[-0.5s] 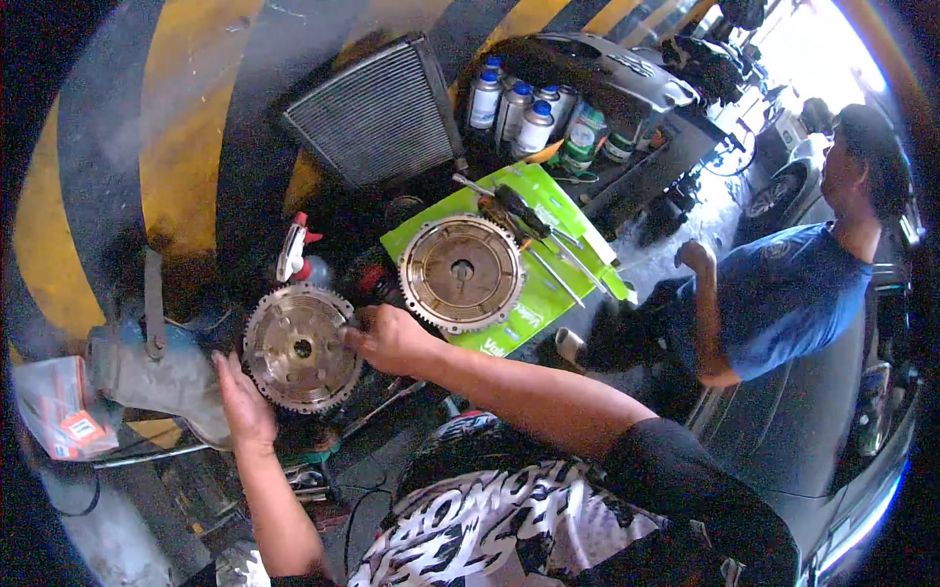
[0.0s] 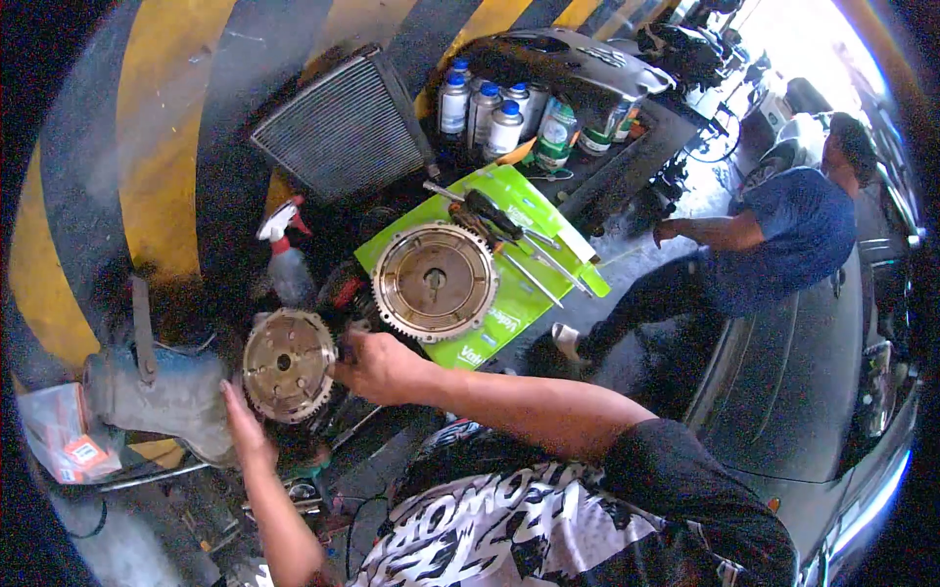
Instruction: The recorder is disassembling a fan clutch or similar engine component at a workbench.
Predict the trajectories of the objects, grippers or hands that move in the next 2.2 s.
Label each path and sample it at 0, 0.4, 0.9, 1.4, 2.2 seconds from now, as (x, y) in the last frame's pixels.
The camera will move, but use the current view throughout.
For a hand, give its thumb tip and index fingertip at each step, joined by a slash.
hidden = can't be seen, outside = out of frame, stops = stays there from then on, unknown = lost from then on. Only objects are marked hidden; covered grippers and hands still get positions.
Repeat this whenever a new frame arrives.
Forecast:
clear spray bottle with red and white trigger: (288, 264) (288, 264) (296, 236) (291, 251) (291, 251)
left hand: (221, 383)/(237, 375) (224, 396)/(219, 388) (312, 246)/(288, 238) (370, 382)/(353, 382) (416, 353)/(396, 350)
right hand: (335, 371)/(344, 353) (469, 366)/(458, 336) (612, 251)/(602, 234) (575, 218)/(563, 202) (514, 260)/(485, 221)

